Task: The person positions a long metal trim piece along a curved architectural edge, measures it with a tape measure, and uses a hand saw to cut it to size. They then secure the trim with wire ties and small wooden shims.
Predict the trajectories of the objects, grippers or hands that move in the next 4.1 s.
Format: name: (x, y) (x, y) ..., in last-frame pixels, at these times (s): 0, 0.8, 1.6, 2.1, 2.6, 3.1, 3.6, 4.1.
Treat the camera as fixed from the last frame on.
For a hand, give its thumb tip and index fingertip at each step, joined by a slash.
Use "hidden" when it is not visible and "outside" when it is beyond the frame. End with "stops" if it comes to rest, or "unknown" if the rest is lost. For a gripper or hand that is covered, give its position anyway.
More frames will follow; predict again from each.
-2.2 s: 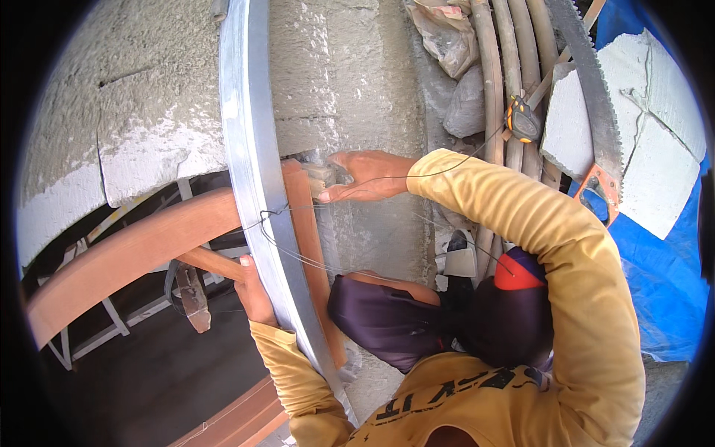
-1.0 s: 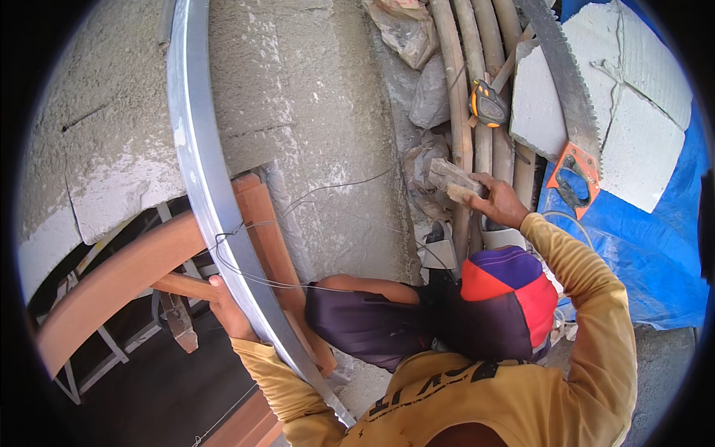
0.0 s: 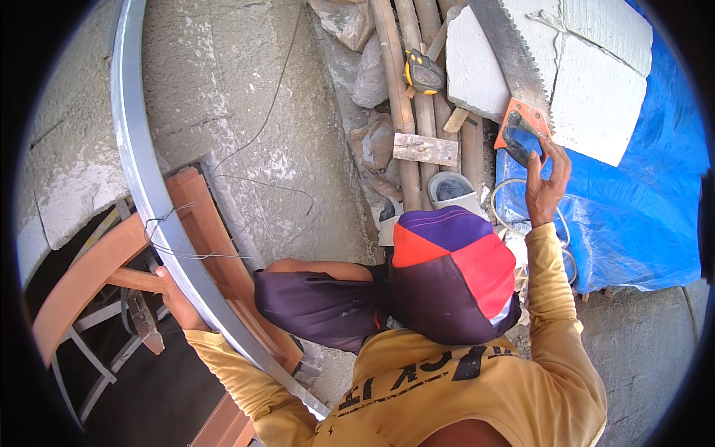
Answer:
hand saw with orange handle: (523, 73) (565, 114) (383, 171) (277, 174) (281, 176) (279, 173) (251, 168) (273, 173)
left hand: (154, 269)/(184, 266) (153, 263)/(181, 259) (156, 254)/(182, 250) (157, 255)/(183, 251) (158, 258)/(184, 254) (159, 257)/(185, 254) (157, 254)/(185, 249) (157, 260)/(184, 255)
right hand: (527, 156)/(548, 142) (611, 220)/(615, 202) (516, 218)/(483, 199) (369, 193)/(324, 187) (363, 199)/(319, 195) (360, 197)/(316, 187) (326, 185)/(287, 178) (342, 199)/(297, 190)

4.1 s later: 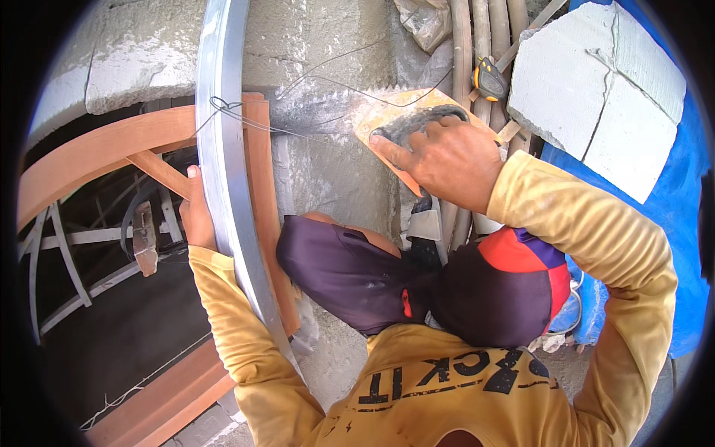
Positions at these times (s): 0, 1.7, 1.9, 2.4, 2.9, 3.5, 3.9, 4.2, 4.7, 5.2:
hand saw with orange handle: (349, 112) (322, 96) (435, 95) (599, 23) (575, 26) stops
small wooden shim: (508, 132) (508, 132) (508, 132) (508, 132) (508, 132) (502, 134) (478, 152) stops
right hand: (408, 155)/(368, 132) (399, 131)/(362, 107) (538, 162)/(507, 122) (617, 81)/(609, 45) (542, 116)/(540, 101) (512, 147)/(508, 127) (484, 166)/(486, 149) (484, 164)/(488, 152) (486, 168)/(489, 151) (491, 174)/(487, 147)

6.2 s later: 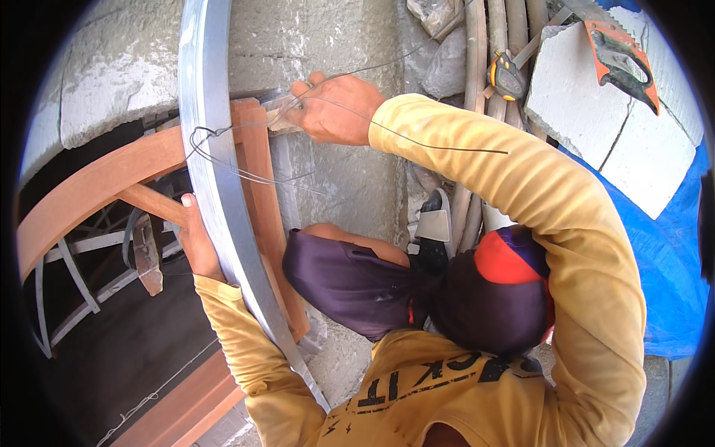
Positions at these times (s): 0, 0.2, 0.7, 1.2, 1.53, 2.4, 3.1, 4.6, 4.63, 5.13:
flat rectangular wood block: (284, 115) (279, 114) (282, 118) (279, 119) (280, 117) (283, 128) (301, 115) (524, 182) (522, 182) (494, 156)
small wooden shim: (279, 117) (278, 121) (279, 122) (276, 124) (277, 120) (285, 134) (312, 122) (544, 149) (545, 149) (523, 159)
right hand: (309, 120)/(301, 110) (308, 120)/(285, 112) (311, 123)/(283, 106) (307, 127)/(285, 104) (308, 125)/(283, 105) (314, 137)/(298, 120) (332, 134)/(320, 103) (545, 159)/(535, 160) (543, 158)/(534, 162) (520, 171)/(531, 151)

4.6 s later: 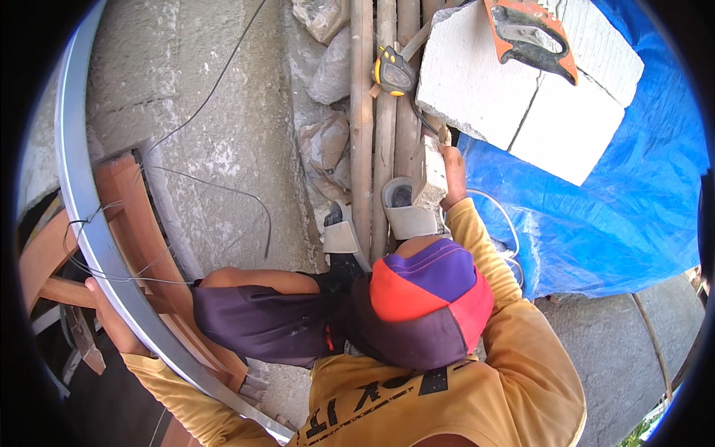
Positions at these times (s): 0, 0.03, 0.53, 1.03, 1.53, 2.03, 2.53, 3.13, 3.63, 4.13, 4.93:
flat rectangular wood block: (427, 173) (424, 174) (389, 153) (389, 153) (387, 153) (196, 150) (158, 167) (159, 168) (160, 169) (160, 178) (161, 185)
small wooden shim: (444, 136) (445, 136) (420, 151) (401, 155) (393, 156) (200, 146) (155, 161) (157, 161) (159, 164) hidden hidden
right hand: (446, 146)/(436, 148) (444, 145)/(435, 150) (419, 164)/(429, 141) (410, 167)/(404, 144) (421, 170)/(401, 151) (254, 152)/(211, 137) (184, 163)/(153, 157) (181, 170)/(157, 159) (165, 183)/(165, 146) (166, 186)/(155, 152) (162, 192)/(152, 154)

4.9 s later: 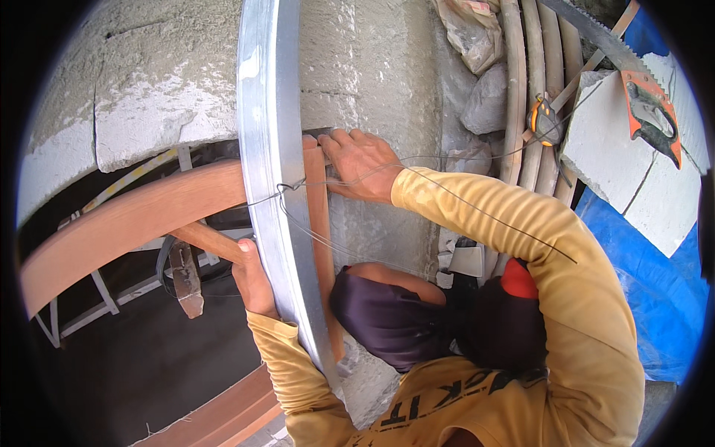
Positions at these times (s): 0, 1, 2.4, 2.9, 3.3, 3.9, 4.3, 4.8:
left hand: (238, 241)/(264, 241) (275, 215)/(295, 221) (287, 227)/(272, 225) (284, 213)/(272, 214) (286, 214)/(277, 204) (284, 229)/(281, 224) (277, 246)/(278, 242) (266, 250)/(276, 241)
right hand: (332, 179)/(329, 142) (349, 165)/(341, 135) outside (218, 140)/(223, 118) (245, 125)/(254, 113) outside/(380, 5) (368, 124)/(366, 99) (354, 187)/(343, 148)

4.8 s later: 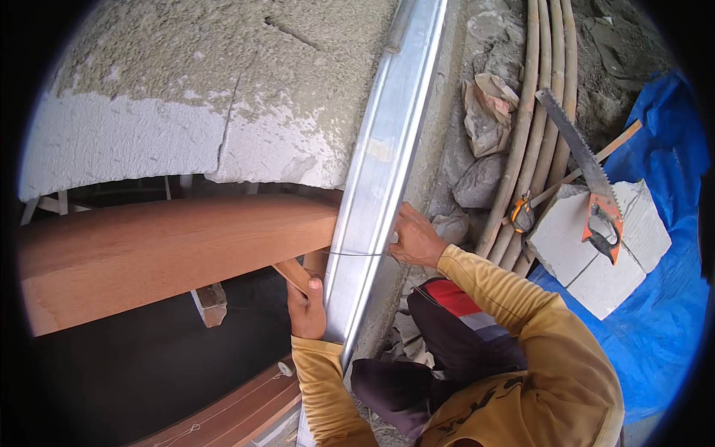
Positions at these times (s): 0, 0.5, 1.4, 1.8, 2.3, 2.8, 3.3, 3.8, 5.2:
left hand: (310, 282)/(309, 272) (250, 287)/(281, 274) (255, 287)/(286, 263) (257, 284)/(287, 262) (258, 286)/(288, 269) (258, 284)/(286, 279) (257, 283)/(286, 275) (275, 274)/(304, 267) (305, 231)/(327, 235)
right hand: (384, 244)/(381, 210) (367, 239)/(366, 208) (362, 238)/(366, 206) (361, 235)/(365, 204) (363, 236)/(376, 205) (366, 231)/(374, 206) (364, 235)/(368, 206) (376, 223)/(377, 201) (390, 203)/(389, 182)

